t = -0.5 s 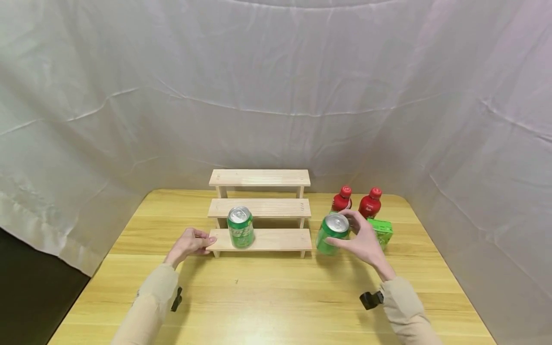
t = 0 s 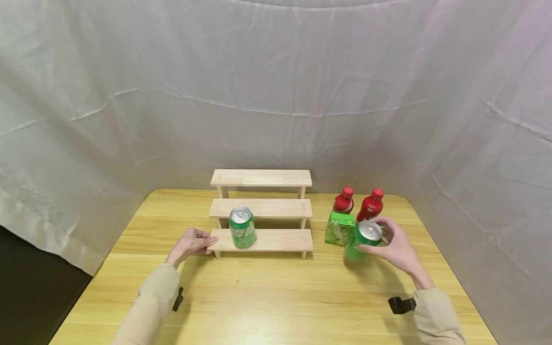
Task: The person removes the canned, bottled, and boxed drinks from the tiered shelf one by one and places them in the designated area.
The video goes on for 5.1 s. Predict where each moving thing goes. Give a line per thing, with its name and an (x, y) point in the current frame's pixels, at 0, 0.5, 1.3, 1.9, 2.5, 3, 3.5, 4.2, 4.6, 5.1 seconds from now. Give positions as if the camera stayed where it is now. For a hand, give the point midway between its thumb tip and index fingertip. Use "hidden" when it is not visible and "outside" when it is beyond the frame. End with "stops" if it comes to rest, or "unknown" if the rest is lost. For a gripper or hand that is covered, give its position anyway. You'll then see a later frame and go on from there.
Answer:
green soda can: (363, 241) (384, 250) (385, 257) stops
right hand: (367, 235) (389, 241) (390, 249) (389, 240) (354, 224) (308, 223) (278, 222) (249, 221) (241, 220) (245, 224)

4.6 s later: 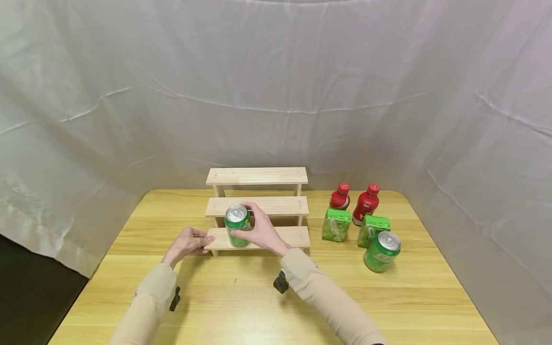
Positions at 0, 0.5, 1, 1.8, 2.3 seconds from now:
green soda can: (238, 225) (243, 229) (264, 232) (327, 234) (338, 243)
right hand: (237, 218) (241, 223) (264, 225) (329, 226) (340, 233)

